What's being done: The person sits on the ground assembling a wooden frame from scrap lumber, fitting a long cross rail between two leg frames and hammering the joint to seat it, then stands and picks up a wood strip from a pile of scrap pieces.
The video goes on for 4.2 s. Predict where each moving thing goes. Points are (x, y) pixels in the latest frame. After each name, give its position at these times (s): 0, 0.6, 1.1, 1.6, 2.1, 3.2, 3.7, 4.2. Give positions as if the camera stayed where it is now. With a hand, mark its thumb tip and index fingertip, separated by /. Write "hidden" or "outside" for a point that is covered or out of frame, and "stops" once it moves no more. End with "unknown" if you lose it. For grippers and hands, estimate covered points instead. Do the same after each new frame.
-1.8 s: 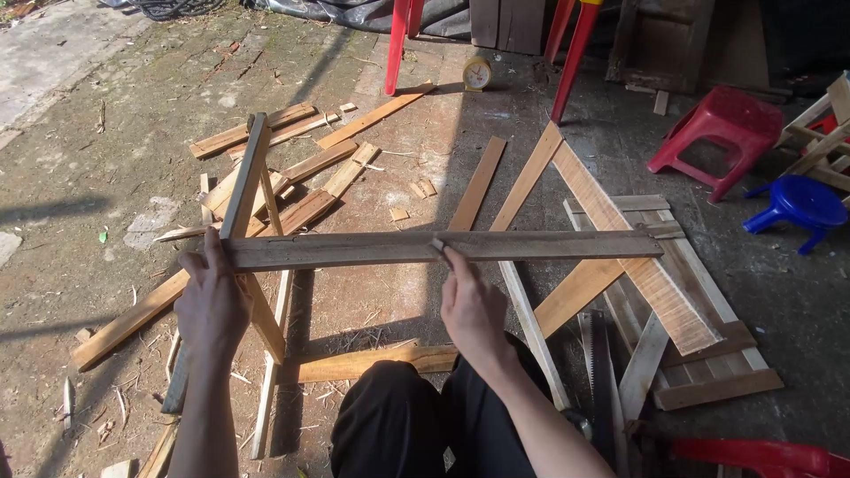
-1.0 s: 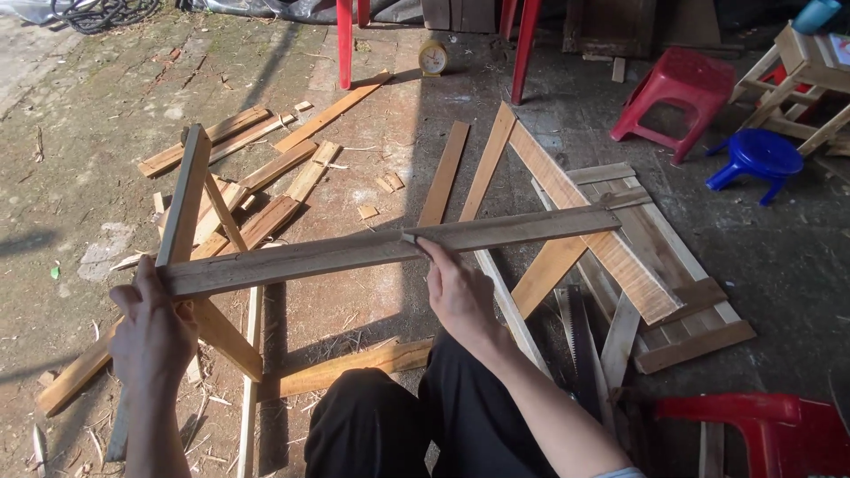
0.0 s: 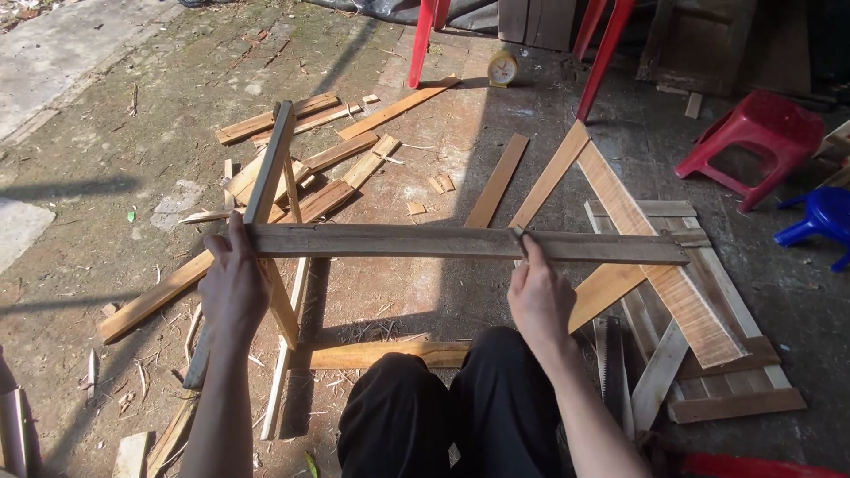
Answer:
wooden frame with long cross rail: (458, 243) (470, 243) (473, 242) (473, 244) (468, 244) (482, 243) (478, 244) (459, 241)
small folded piece of sandpaper: (519, 236) (369, 232) (354, 229) (311, 235) (346, 238) (338, 230) (314, 232) (349, 227)
left hand: (260, 263)/(234, 217) (256, 273)/(245, 218) (254, 278)/(245, 218) (252, 280)/(248, 218) (254, 280)/(246, 218) (258, 277)/(253, 221) (254, 274)/(247, 221) (259, 267)/(239, 219)
right hand: (528, 265)/(522, 244) (386, 258)/(379, 231) (372, 257)/(364, 231) (321, 270)/(323, 239) (361, 272)/(358, 237) (354, 262)/(351, 230) (331, 265)/(328, 231) (363, 263)/(358, 230)

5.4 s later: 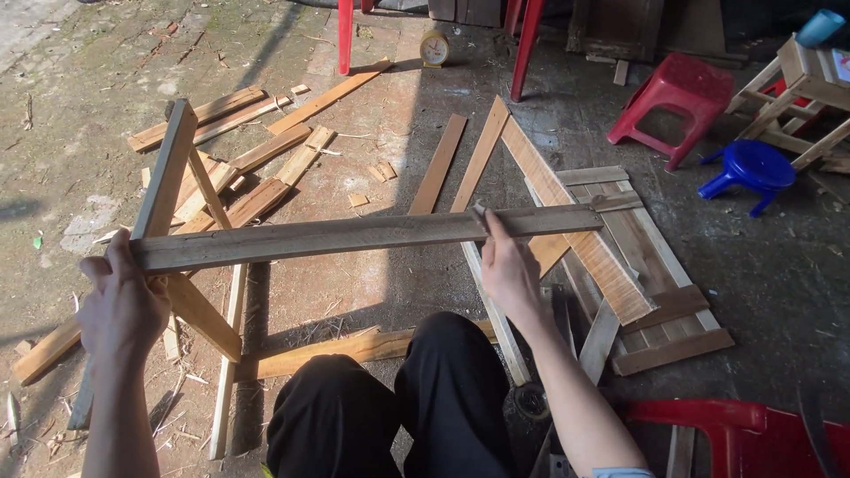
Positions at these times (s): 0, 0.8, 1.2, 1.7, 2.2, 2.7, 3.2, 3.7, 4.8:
wooden frame with long cross rail: (375, 234) (376, 234) (379, 238) (386, 232) (391, 232) (394, 231) (379, 230) (372, 229) (374, 235)
small folded piece of sandpaper: (479, 212) (444, 223) (462, 220) (262, 241) (223, 238) (198, 242) (511, 209) (424, 217) (552, 213)
left hand: (152, 280)/(115, 226) (155, 283)/(115, 228) (161, 280)/(119, 233) (164, 285)/(134, 239) (165, 299)/(146, 236) (167, 286)/(151, 231) (165, 283)/(134, 234) (146, 279)/(111, 226) (155, 280)/(117, 229)
right hand: (491, 238)/(491, 212) (458, 254)/(456, 221) (466, 251)/(468, 227) (286, 274)/(280, 237) (236, 280)/(238, 238) (226, 277)/(217, 237) (518, 237)/(518, 212) (436, 253)/(440, 215) (553, 244)/(568, 212)

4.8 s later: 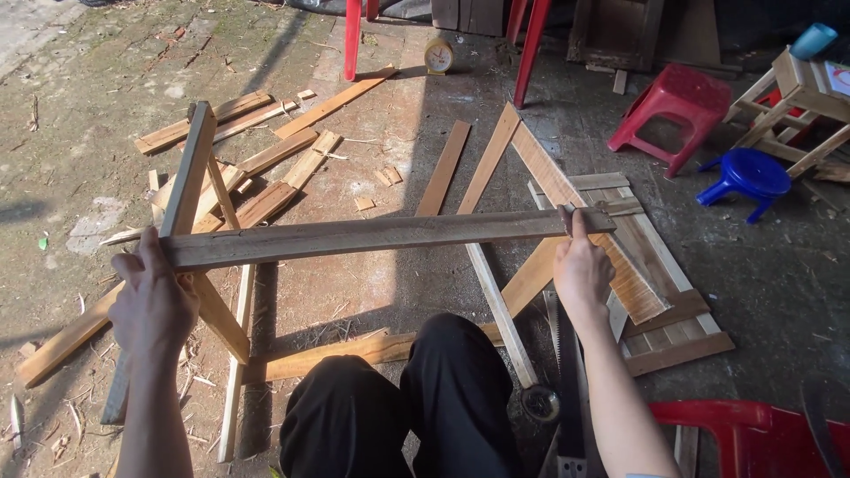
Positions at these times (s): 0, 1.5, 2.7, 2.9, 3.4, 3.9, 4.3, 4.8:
wooden frame with long cross rail: (392, 234) (412, 235) (421, 236) (415, 237) (394, 240) (391, 241) (380, 240) (390, 244)
small folded piece of sandpaper: (567, 214) (369, 228) (235, 239) (331, 232) (579, 217) (484, 223) (667, 269) (626, 256)
left hand: (178, 274)/(144, 222) (192, 291)/(169, 233) (191, 294)/(174, 234) (187, 291)/(168, 235) (181, 288)/(149, 239) (173, 288)/(136, 234) (173, 301)/(108, 240) (164, 336)/(163, 325)
right hand: (568, 244)/(583, 213) (384, 263)/(386, 223) (266, 274)/(253, 235) (357, 267)/(347, 227) (585, 244)/(589, 216) (496, 259)/(497, 212) (675, 289)/(667, 268) (628, 260)/(607, 277)

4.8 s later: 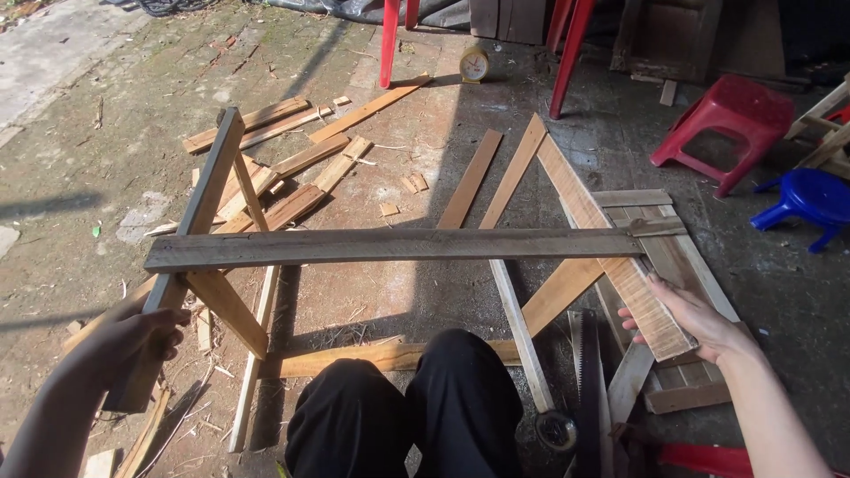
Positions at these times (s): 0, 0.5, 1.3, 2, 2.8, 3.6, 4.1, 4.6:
wooden frame with long cross rail: (398, 246) (414, 244) (389, 243) (392, 244) (391, 251) (406, 255) (396, 263) (391, 265)
left hand: (179, 320)/(180, 310) (181, 333)/(188, 315) (166, 326)/(141, 282) (167, 285)/(136, 229) (159, 301)/(124, 241) (169, 324)/(168, 304) (172, 342)/(164, 346) (163, 350)/(159, 341)
right hand: (652, 279)/(629, 294) (645, 295)/(643, 281) (632, 294)/(623, 281) (613, 294)/(605, 288) (612, 295)/(603, 291) (624, 298)/(615, 294) (627, 297)/(620, 302) (628, 299)/(618, 304)

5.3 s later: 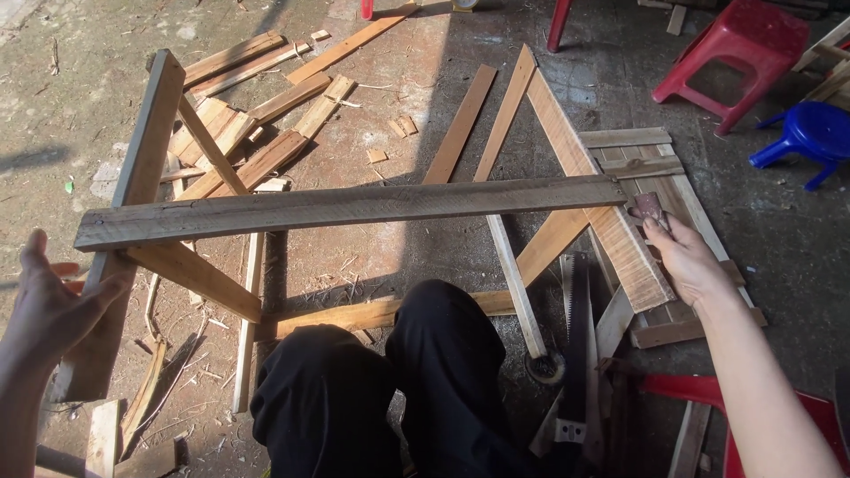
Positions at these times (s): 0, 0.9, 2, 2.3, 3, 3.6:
wooden frame with long cross rail: (365, 206) (387, 213) (390, 220) (392, 218) (411, 217) (427, 213)
small folded piece of sandpaper: (648, 210) hidden (506, 195) (473, 188) hidden hidden
left hand: (123, 283)/(28, 242) (152, 258)/(117, 198) (146, 256)/(118, 206) (146, 254)/(117, 206) (160, 260)/(135, 205) (172, 266)/(143, 206)
right hand: (649, 224)/(636, 215) (532, 233)/(543, 190) (521, 229)/(515, 185) (487, 231)/(471, 189) (263, 247)/(246, 205) (305, 242)/(284, 194)

